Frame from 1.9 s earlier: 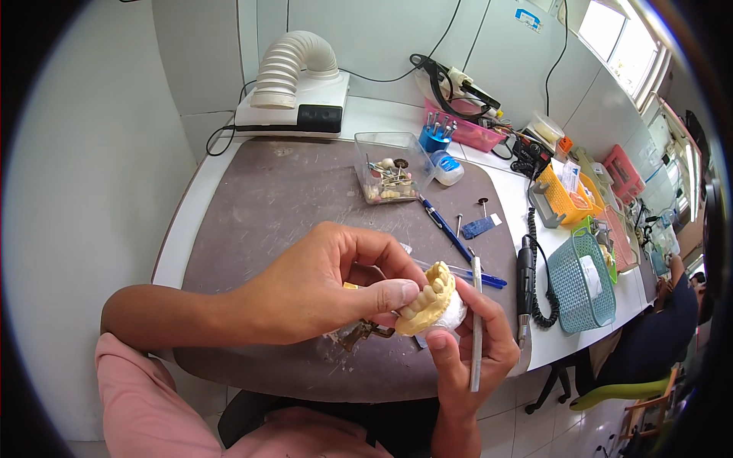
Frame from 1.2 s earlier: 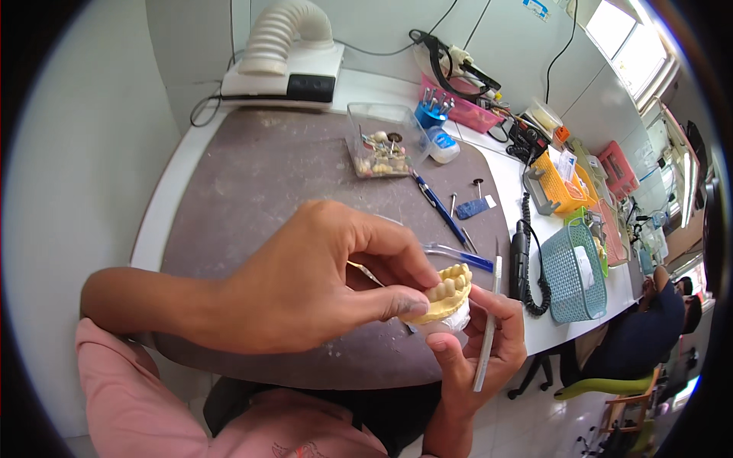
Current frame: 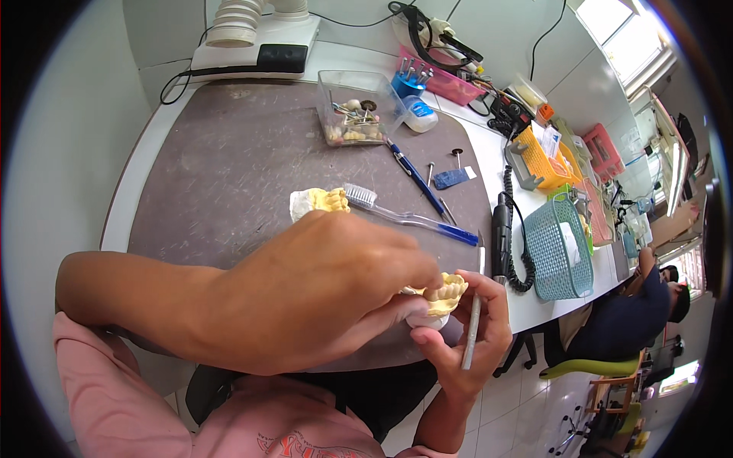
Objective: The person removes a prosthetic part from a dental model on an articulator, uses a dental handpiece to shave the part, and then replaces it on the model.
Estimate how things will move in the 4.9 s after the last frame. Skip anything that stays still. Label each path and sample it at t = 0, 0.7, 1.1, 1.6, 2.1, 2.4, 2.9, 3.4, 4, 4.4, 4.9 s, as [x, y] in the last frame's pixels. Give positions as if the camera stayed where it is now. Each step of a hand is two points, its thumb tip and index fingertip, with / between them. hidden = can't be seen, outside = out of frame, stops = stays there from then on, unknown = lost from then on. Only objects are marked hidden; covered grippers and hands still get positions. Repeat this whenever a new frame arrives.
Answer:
brass articulator with yellow dental casts: [407, 293] [413, 315] [413, 316] [406, 315] [377, 291] [381, 290] [361, 289] [346, 296] [345, 280] [347, 267] [344, 265]
silver scalpel: [475, 307] [474, 309] [474, 309] [473, 309] [474, 301] [473, 297] [467, 303] [456, 310] [488, 369] [431, 393] [431, 393]
ivory dental bridge: [435, 291] [436, 300] [434, 299] [432, 300] [433, 276] [436, 272] [370, 142] [244, 154] stops
left hand: [400, 307]/[428, 280] [426, 300]/[423, 286] [437, 299]/[423, 291] [437, 298]/[425, 290] [437, 273]/[419, 273] [449, 274]/[431, 268] [352, 155]/[358, 147] [239, 149]/[250, 122] [391, 356]/[394, 329] [391, 344]/[382, 323] [385, 349]/[375, 326]

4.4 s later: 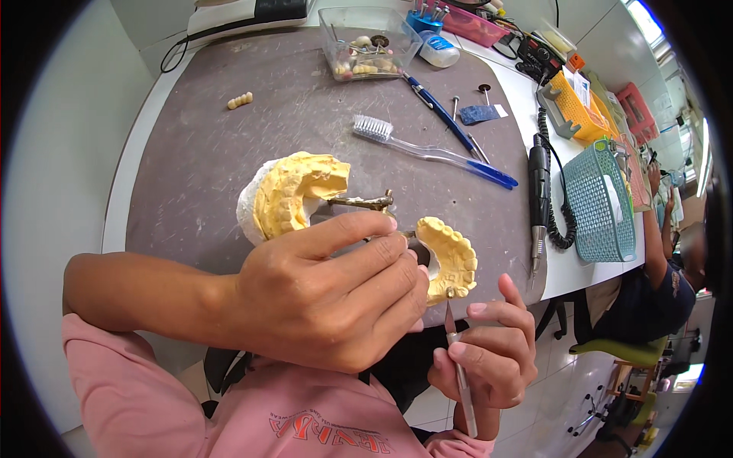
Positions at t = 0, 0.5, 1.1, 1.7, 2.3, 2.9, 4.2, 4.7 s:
brass articulator with yellow dental casts: [361, 208] [358, 207] [364, 207] [363, 205] [362, 207] [364, 205] [370, 239] [368, 252]
silver scalpel: [459, 366] [458, 365] [464, 367] [460, 362] [453, 358] [451, 365] [437, 378] [437, 379]
left hand: [414, 303]/[403, 276] [408, 309]/[395, 280] [411, 313]/[396, 283] [405, 312]/[397, 282] [407, 313]/[398, 282] [401, 312]/[396, 286] [329, 275]/[339, 237] [310, 281]/[328, 276]
right hand: [433, 345]/[451, 341] [429, 345]/[450, 339] [428, 342]/[449, 340] [428, 335]/[449, 332] [420, 341]/[444, 338] [420, 337]/[444, 337] [424, 334]/[448, 350] [420, 342]/[449, 355]

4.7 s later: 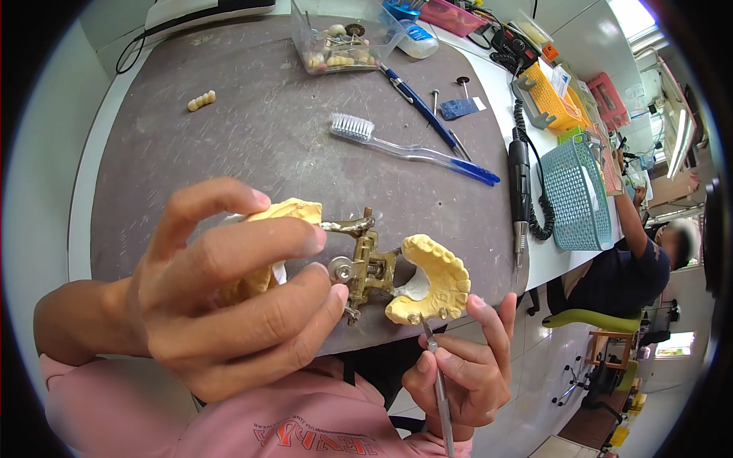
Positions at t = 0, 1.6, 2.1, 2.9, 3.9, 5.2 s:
brass articulator with yellow dental casts: [357, 268] [357, 263] [322, 241] [348, 329] [312, 198] [296, 141]
silver scalpel: [439, 384] [491, 373] [477, 121] [439, 89] stops
ivory dental bridge: [202, 101] [202, 101] [202, 101] hidden [375, 229] [441, 194]
left hand: [297, 303]/[319, 300] [306, 302]/[334, 279] [286, 227]/[266, 145] [299, 343]/[291, 314] [264, 194]/[259, 89] [257, 171]/[229, 60]
right hand: [415, 348]/[444, 358] [460, 348]/[496, 345] [479, 161]/[482, 126] [220, 107]/[210, 100] [416, 232]/[383, 215] [454, 206]/[457, 197]

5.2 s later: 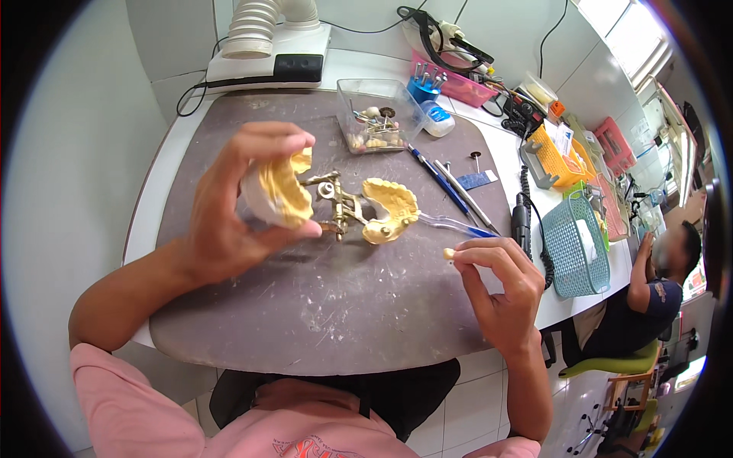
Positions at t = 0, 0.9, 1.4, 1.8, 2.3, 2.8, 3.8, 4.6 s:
brass articulator with yellow dental casts: [339, 206] [331, 214] [336, 224] stops
ivory dental bridge: [450, 254] [395, 239] hidden hidden hidden hidden hidden hidden
left hand: [314, 230]/[305, 152] [304, 248]/[334, 148] [321, 224]/[355, 141] [238, 304]/[192, 227] [204, 380]/[154, 357] outside/[218, 454] outside outside
right hand: [461, 263]/[462, 256] [416, 246]/[399, 216] outside/[422, 447] outside outside outside outside [340, 407]/[338, 406]

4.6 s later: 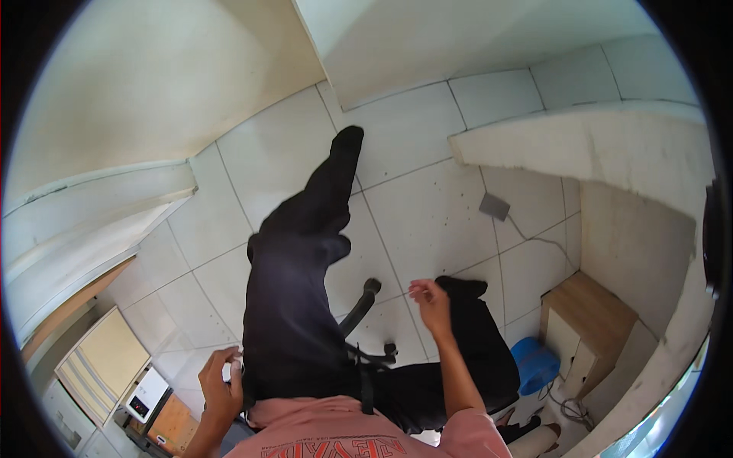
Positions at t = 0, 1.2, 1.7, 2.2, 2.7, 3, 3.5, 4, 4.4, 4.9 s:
small dark square of articulating paper: hidden hidden hidden [434, 381] [675, 378] stops
left hand: [236, 366]/[234, 352] [260, 242]/[263, 224] [250, 226]/[257, 211] [337, 265]/[354, 235] unknown
right hand: [414, 290]/[411, 285] [428, 301]/[423, 295] [307, 343]/[295, 328] [449, 383]/[456, 377] [670, 381]/[676, 377] [677, 372]/[678, 365] unknown

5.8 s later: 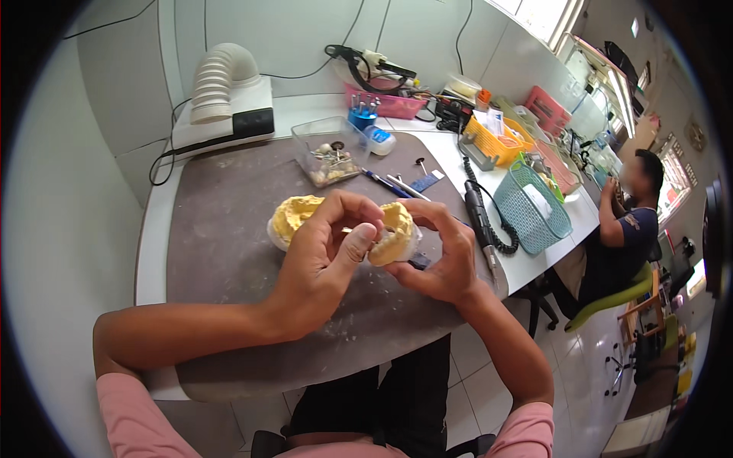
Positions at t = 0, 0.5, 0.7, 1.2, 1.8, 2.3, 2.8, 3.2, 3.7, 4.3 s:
brass articulator with yellow dental casts: [344, 230] [355, 229] [359, 229] [370, 260] [366, 265] [366, 287] [374, 314] stops
ivory dental bridge: [387, 245] [380, 240] [384, 241] [410, 287] [405, 308] [409, 316] hidden hidden hidden hidden
left hand: [371, 227]/[377, 214] [372, 235]/[372, 231] [379, 241]/[376, 238] [357, 285]/[371, 199] [330, 308]/[329, 247] [346, 345]/[351, 332] [347, 366]/[356, 372] stops
right hand: [386, 267]/[400, 202] [381, 266]/[399, 197] [381, 266]/[399, 196] [406, 302]/[426, 254] [407, 316]/[425, 262] [407, 326]/[416, 257] [412, 328]/[420, 268] stops

